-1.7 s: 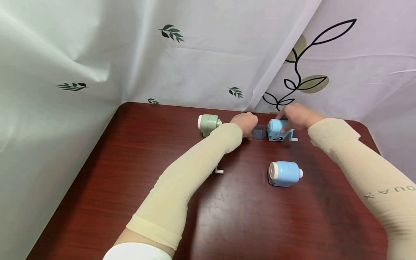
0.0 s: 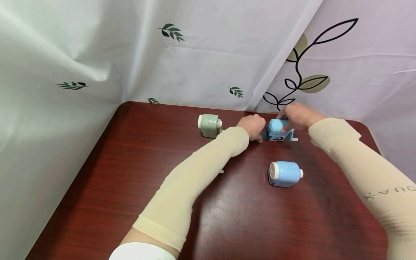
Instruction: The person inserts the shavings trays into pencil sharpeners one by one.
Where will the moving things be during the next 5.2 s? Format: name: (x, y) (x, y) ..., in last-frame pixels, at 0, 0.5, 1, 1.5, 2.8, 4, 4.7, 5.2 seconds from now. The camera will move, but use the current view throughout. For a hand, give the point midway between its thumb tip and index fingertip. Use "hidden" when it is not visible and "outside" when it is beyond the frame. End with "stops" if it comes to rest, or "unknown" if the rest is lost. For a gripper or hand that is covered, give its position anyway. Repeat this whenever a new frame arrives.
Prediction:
left hand: (260, 137) (261, 136) (262, 136) (264, 135) (266, 134) (268, 133) stops

